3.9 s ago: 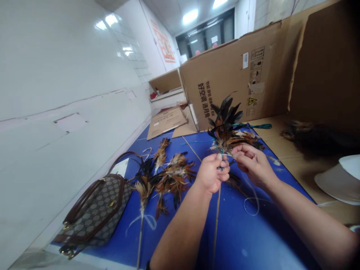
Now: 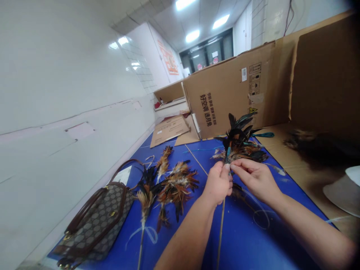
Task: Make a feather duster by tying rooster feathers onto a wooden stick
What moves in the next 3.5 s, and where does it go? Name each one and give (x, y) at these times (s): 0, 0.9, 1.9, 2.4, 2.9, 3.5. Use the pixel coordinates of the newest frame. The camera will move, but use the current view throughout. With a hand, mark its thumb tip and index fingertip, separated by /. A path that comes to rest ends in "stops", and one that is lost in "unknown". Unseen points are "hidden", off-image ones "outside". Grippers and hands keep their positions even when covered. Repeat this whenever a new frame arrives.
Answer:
left hand: (233, 162)/(228, 170) (230, 160)/(228, 168) (238, 165)/(234, 169) (235, 166)/(232, 162) stops
right hand: (232, 166)/(231, 171) (231, 164)/(229, 167) (236, 160)/(236, 163) (235, 161)/(236, 166) (232, 164)/(235, 171) (234, 160)/(233, 167)

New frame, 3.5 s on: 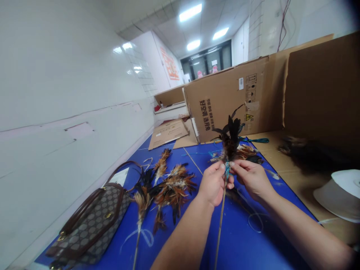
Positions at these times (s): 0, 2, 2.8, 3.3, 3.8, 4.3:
wooden stick with black and brown feathers: (228, 156) (226, 159) (220, 169) (216, 173) (216, 170) (221, 168)
thin white ribbon: (256, 214) (255, 213) (310, 222) (304, 225) (298, 223) (306, 223)
left hand: (230, 164)/(231, 165) (232, 166)/(229, 177) (227, 176)/(222, 184) unknown
right hand: (231, 162)/(230, 169) (229, 165)/(227, 167) (221, 172)/(222, 182) (216, 178)/(219, 186) (215, 175)/(221, 185) (217, 174)/(224, 186)

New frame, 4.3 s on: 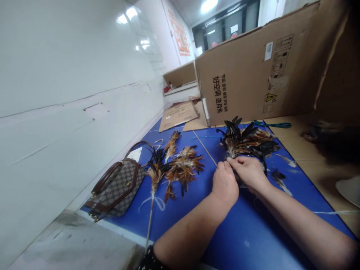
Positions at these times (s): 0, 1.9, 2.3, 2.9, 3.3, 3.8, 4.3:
thin white ribbon: (323, 213) hidden hidden (258, 198) (255, 200) stops
small tuft of reddish-brown feathers: hidden hidden hidden (174, 156) (213, 155) (200, 151) (199, 166)

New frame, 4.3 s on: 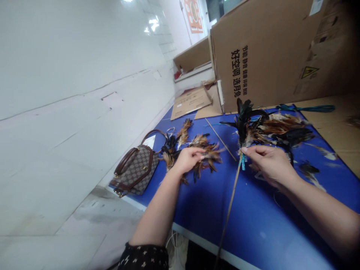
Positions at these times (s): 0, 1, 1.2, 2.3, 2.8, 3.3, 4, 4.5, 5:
small tuft of reddish-brown feathers: (212, 154) (241, 138) (240, 138) hidden hidden hidden hidden hidden hidden
small tuft of brown feathers: hidden hidden hidden hidden hidden hidden (198, 144) (236, 143) (237, 141)
left hand: (204, 158)/(205, 153) (243, 152)/(237, 155) (243, 152)/(237, 156) (246, 152)/(237, 154) (248, 154)/(240, 157) (207, 154)/(211, 153) (194, 146)/(196, 147) (241, 156)/(238, 158) (245, 157)/(240, 160)

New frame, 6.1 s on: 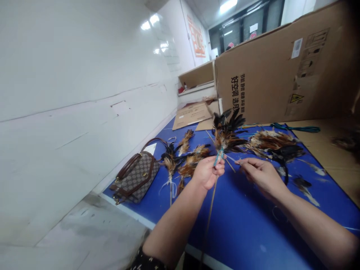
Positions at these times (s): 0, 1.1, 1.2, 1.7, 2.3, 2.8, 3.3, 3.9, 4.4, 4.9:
wooden stick with black and brown feathers: (220, 149) (198, 148) (200, 148) (205, 149) (204, 151) (205, 151) (195, 147) (191, 143) (200, 141) (226, 143)
thin white ribbon: (274, 208) (225, 179) (225, 179) (236, 183) (251, 187) (256, 186) (239, 186) stops
tuft of orange-brown feathers: hidden hidden hidden hidden hidden hidden hidden (203, 154) (235, 133) (230, 132)
left hand: (225, 160)/(225, 157) (200, 157)/(200, 159) (202, 158)/(202, 159) (207, 160)/(207, 163) (204, 158)/(205, 162) (206, 160)/(208, 160) (196, 156)/(198, 153) (193, 152)/(194, 151) (202, 149)/(201, 150) (229, 151)/(225, 156)
right hand: (240, 162)/(237, 165) (206, 140)/(203, 140) (207, 141)/(204, 140) (205, 163)/(201, 163) (207, 168)/(202, 165) (204, 172)/(201, 167) (225, 154)/(223, 154) (204, 161)/(203, 163) (226, 142)/(228, 146) (225, 149)/(227, 153)

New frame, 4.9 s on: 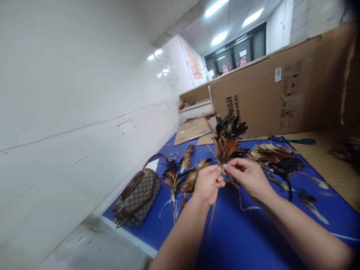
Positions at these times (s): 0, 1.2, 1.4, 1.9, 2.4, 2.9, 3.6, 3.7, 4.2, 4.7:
wooden stick with black and brown feathers: (224, 160) (214, 164) (215, 165) (220, 163) (225, 161) (227, 160) (228, 161) (229, 161) (230, 158) (232, 158)
thin white ribbon: (245, 208) (240, 207) (243, 209) (243, 209) (244, 209) (247, 212) (252, 215) (252, 215) (250, 212) (249, 209)
left hand: (227, 168)/(225, 172) (213, 169)/(215, 170) (215, 168)/(214, 173) (223, 167)/(223, 175) (226, 171)/(225, 163) (231, 170)/(232, 165) (231, 170)/(229, 167) (232, 169)/(230, 168) (232, 166)/(232, 165) (231, 167)/(236, 166)
right hand: (223, 165)/(226, 170) (220, 169)/(219, 173) (224, 169)/(222, 173) (224, 171)/(219, 171) (225, 167)/(223, 173) (228, 163)/(230, 171) (232, 163)/(233, 171) (232, 164)/(235, 171) (230, 162)/(232, 169) (231, 162)/(231, 168)

